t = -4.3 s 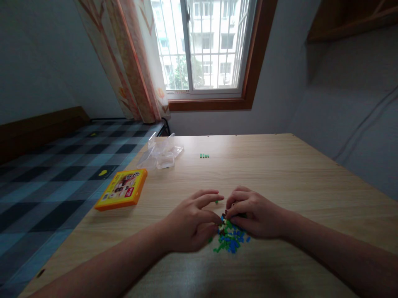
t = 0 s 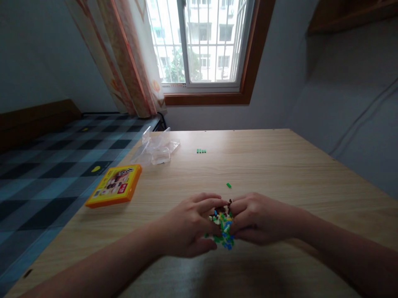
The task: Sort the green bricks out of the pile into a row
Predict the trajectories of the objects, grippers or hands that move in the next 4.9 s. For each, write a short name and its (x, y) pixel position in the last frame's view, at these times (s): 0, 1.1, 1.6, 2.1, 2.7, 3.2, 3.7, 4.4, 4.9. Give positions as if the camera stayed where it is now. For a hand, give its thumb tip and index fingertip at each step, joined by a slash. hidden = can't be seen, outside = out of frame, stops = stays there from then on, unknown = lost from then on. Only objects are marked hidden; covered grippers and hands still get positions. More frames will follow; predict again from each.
small green brick: (229, 185) (229, 185) (224, 179) (210, 153) (206, 151) stops
left hand: (215, 248)/(225, 238) (214, 226)/(224, 201) (204, 196)/(204, 182) (201, 176)/(196, 165) stops
right hand: (234, 238)/(230, 241) (239, 184)/(233, 185) (232, 184)/(225, 181) (212, 160)/(210, 152) (210, 156)/(206, 152) stops

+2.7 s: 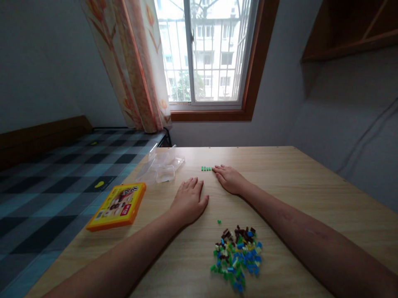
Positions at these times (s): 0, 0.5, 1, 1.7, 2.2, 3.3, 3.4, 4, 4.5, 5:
left hand: (207, 195)/(202, 182) (207, 196)/(203, 183) (207, 195)/(202, 183) (207, 196)/(203, 183) (207, 196)/(204, 183) (214, 207)/(219, 201) (216, 214)/(222, 209) (222, 233)/(227, 206) (221, 251)/(230, 213) (222, 269)/(231, 215)
right hand: (216, 174)/(212, 169) (216, 174)/(212, 169) (216, 174)/(213, 168) (216, 174)/(212, 168) (218, 173)/(212, 168) (221, 171)/(218, 161) (221, 175)/(219, 164) (231, 205)/(224, 189) (237, 198)/(229, 191) (245, 204)/(242, 205)

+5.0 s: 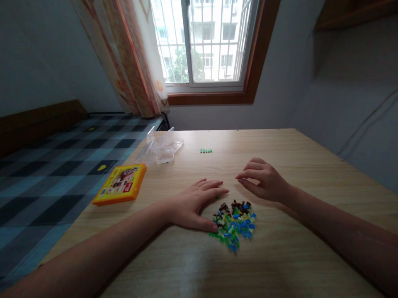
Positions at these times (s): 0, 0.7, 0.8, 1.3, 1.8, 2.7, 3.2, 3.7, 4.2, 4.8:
small green brick: hidden hidden hidden hidden (235, 192) (236, 191) (226, 183) stops
left hand: (217, 235)/(227, 191) (219, 229)/(230, 195) (220, 227)/(231, 195) (220, 217)/(230, 189) (214, 195)/(221, 179) (219, 226)/(216, 226) (217, 206)/(217, 207) (224, 234)/(235, 214) (222, 231)/(232, 215) (222, 226)/(228, 211)
right hand: (240, 181)/(238, 182) (240, 240)/(242, 242) (241, 240)/(242, 242) (239, 232)/(237, 234) (236, 190)/(237, 195) (244, 184)/(234, 186) (243, 185)/(227, 183) (250, 206)/(233, 211) (249, 208)/(233, 214) (249, 212)/(232, 218)

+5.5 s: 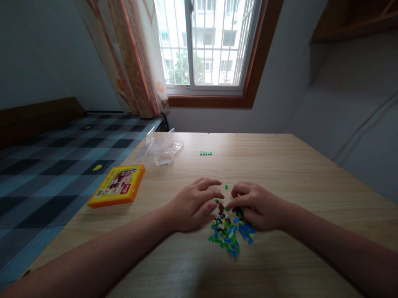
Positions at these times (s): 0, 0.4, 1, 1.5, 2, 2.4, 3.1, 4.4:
small green brick: (226, 209) (229, 188) stops
left hand: (216, 206)/(225, 202) (214, 195)/(218, 195) (215, 233)/(195, 222) (217, 251)/(213, 231) (219, 247)/(223, 242) (216, 244)/(219, 244) (218, 243)/(223, 243) (204, 189)/(210, 190)
right hand: (245, 212)/(229, 213) (242, 192)/(231, 193) (245, 235)/(237, 243) (238, 240)/(234, 246) (240, 233)/(237, 237) (241, 192)/(239, 194) (237, 194)/(235, 198) (239, 184)/(231, 184)

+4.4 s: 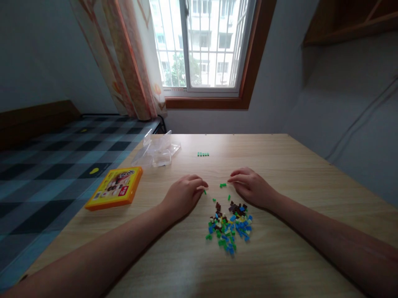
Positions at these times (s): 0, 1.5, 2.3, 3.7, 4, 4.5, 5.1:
small green brick: (225, 185) (229, 182) (210, 155) stops
left hand: (201, 189)/(207, 190) (199, 188)/(204, 186) (197, 185)/(203, 184) stops
right hand: (236, 184)/(228, 184) (236, 183)/(231, 184) (218, 157)/(211, 157) (213, 158)/(209, 158) (213, 158)/(208, 157) (216, 165)/(212, 163) (221, 182)/(221, 185)

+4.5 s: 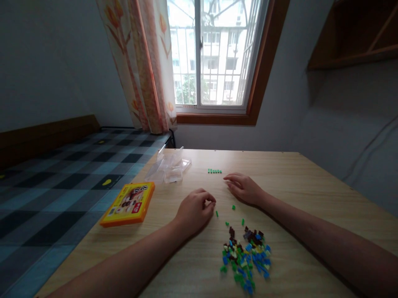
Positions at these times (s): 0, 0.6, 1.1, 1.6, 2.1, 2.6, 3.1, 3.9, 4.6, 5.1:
small green brick: (234, 207) (233, 202) (224, 172) stops
thin green brick: (217, 214) (217, 214) (217, 214) (217, 214) (217, 214) (218, 215) (224, 200) (227, 172) stops
left hand: (211, 205)/(215, 206) (212, 202)/(214, 203) (210, 202)/(214, 204) (210, 204)/(215, 205) (208, 204)/(214, 203) (200, 196)/(205, 194) (201, 198)/(206, 195) stops
right hand: (229, 183)/(224, 180) (234, 202)/(235, 205) (225, 172)/(223, 174) (226, 173)/(223, 174) (227, 172)/(223, 173) (220, 214)/(217, 212) (227, 199)/(224, 200) (230, 173)/(225, 173) (228, 174)/(224, 174) (236, 196)/(238, 195)

